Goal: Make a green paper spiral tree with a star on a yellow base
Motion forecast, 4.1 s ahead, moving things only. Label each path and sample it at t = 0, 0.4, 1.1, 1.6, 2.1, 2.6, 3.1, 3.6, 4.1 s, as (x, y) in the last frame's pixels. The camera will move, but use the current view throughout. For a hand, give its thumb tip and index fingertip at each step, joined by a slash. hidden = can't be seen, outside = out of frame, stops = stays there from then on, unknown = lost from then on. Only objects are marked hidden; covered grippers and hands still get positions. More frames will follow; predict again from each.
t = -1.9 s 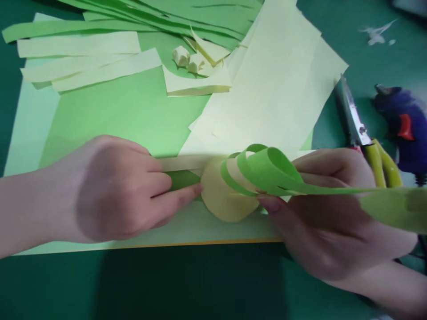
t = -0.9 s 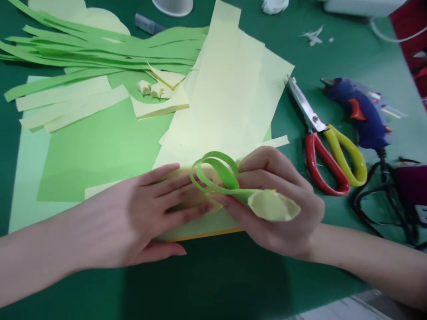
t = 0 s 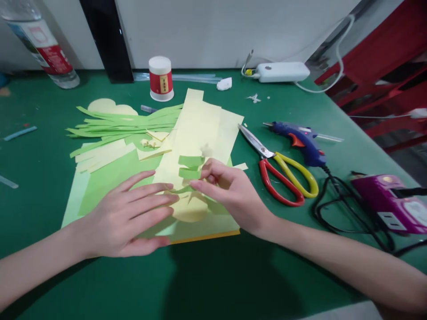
green paper spiral tree with star and yellow base: (191, 178) (190, 155) (205, 148) (210, 153) (208, 152) (205, 90) (226, 99) (236, 91) (201, 97)
left hand: (166, 233)/(177, 216) (189, 180)/(188, 184) (205, 155)/(199, 162) (202, 166)/(202, 167) (204, 164)/(210, 176) (189, 151)/(219, 130) (192, 152)/(203, 174) (175, 128)/(179, 138) (187, 144)/(191, 142)
right hand: (188, 184)/(200, 189) (216, 122)/(208, 135) (203, 160)/(246, 176) (207, 156)/(213, 165) (205, 149)/(207, 160) (226, 135)/(212, 144) (244, 119)/(228, 156) (249, 121)/(250, 151) unknown

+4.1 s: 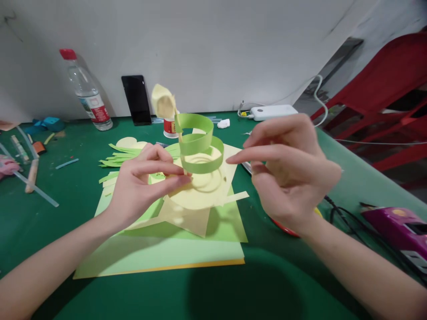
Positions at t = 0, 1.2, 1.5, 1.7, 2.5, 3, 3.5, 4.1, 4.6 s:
green paper spiral tree with star and yellow base: (197, 153) (207, 184) (207, 185) (207, 185) (209, 187) (218, 186) (206, 181) stops
left hand: (190, 179)/(192, 178) (201, 207)/(199, 222) (208, 213)/(202, 220) (213, 224)/(211, 220) (206, 210)/(208, 217) (203, 201)/(199, 209) (207, 214)/(202, 217) (202, 212)/(208, 213) (204, 216)/(212, 213)
right hand: (249, 165)/(227, 172) (210, 171)/(217, 171) (209, 172)/(218, 172) (208, 172)/(214, 172) (204, 166)/(219, 176) (220, 167)/(233, 175) (213, 164)/(214, 166) (208, 162)/(217, 168) (209, 158)/(215, 166)

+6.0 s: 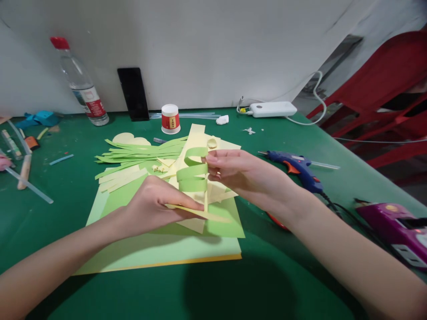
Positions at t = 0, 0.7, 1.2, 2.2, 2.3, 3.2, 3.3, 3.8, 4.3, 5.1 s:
green paper spiral tree with star and yellow base: (196, 180) (200, 181) (199, 181) (203, 166) (203, 167) (224, 144) (220, 147) (217, 166) (224, 175) (232, 172)
left hand: (205, 217)/(210, 216) (206, 222)/(212, 207) unknown
right hand: (200, 162)/(210, 170) (203, 165)/(213, 169) (203, 166)/(211, 169) (217, 158)/(228, 164) (217, 158)/(226, 162) (241, 123)/(242, 125) (236, 127)/(236, 129) (227, 143)/(233, 149) (238, 156)/(245, 163) (248, 150)/(257, 156)

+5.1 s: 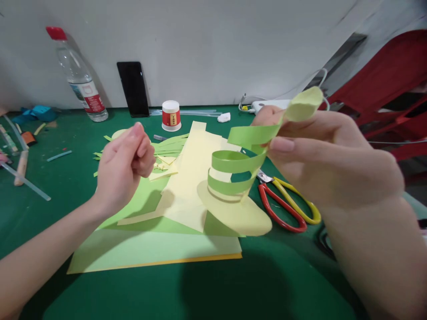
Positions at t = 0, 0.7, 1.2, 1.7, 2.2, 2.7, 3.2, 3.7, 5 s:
green paper spiral tree with star and yellow base: (237, 169) (230, 127) (239, 90) (244, 94) (243, 100) (244, 99) (245, 104) stops
left hand: (152, 130)/(140, 162) (186, 184)/(191, 182) (189, 197)/(190, 202) (189, 197)/(192, 201) (189, 195)/(194, 199) (188, 196)/(193, 200) (189, 196)/(194, 200) (185, 168)/(197, 170) (158, 149)/(177, 166)
right hand: (256, 146)/(266, 153) (223, 124)/(225, 126) (238, 91)/(241, 89) (249, 93)/(253, 92) (248, 98)/(251, 97) (249, 97)/(252, 95) unknown

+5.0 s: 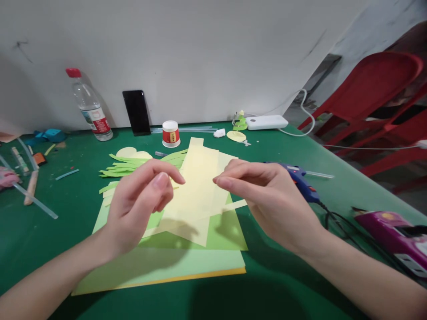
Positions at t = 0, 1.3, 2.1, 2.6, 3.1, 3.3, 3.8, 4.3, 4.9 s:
left hand: (164, 173)/(180, 186) (199, 198)/(192, 194) (179, 175)/(171, 178) (180, 168)/(191, 177) (179, 175)/(205, 176) (183, 180)/(208, 177) (181, 183)/(214, 176) (177, 179)/(214, 160) (198, 193)/(220, 156)
right hand: (215, 185)/(220, 189) (211, 187)/(196, 192) (249, 240)/(270, 302) unknown

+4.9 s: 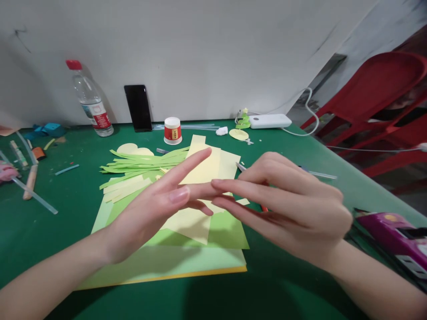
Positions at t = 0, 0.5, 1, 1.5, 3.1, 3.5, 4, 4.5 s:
long pale yellow paper strip: (189, 217) (189, 217) (189, 217) (189, 217) (189, 217) (189, 217) (195, 232) (194, 232)
left hand: (208, 189)/(229, 151) (204, 213)/(218, 152) (204, 196)/(207, 188) (201, 192)/(208, 191) (147, 191)/(150, 189) (167, 231)/(160, 233) (167, 228)/(167, 232) (170, 235)/(164, 237)
right hand: (223, 195)/(209, 194) (239, 166)/(237, 177) (205, 185)/(210, 201) (205, 189)/(214, 210) unknown

